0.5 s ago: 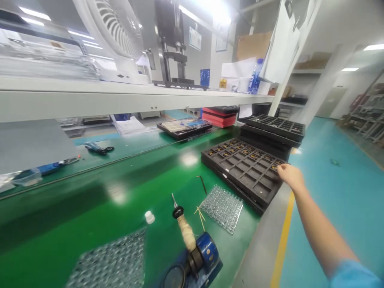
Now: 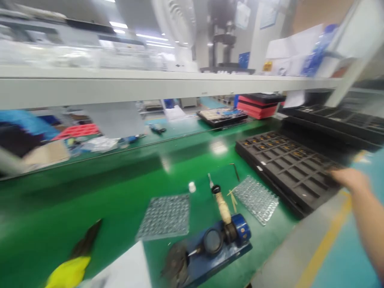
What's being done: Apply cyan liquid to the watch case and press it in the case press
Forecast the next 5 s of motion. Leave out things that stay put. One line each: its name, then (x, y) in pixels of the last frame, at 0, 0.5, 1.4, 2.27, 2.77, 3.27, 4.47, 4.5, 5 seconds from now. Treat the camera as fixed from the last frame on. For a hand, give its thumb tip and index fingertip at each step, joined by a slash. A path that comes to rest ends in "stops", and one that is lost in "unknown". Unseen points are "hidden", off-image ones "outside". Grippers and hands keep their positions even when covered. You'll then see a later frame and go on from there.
round black watch case: (295, 224) outside outside outside outside outside outside stops

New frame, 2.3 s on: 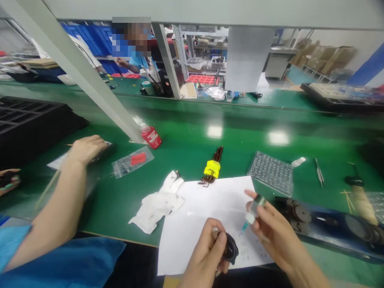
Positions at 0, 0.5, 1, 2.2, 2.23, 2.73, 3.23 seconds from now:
small dropper bottle with cyan tip: (253, 210) (263, 228) (275, 249) stops
left hand: (225, 228)/(226, 236) (237, 221)/(231, 244) (238, 223)/(233, 245) stops

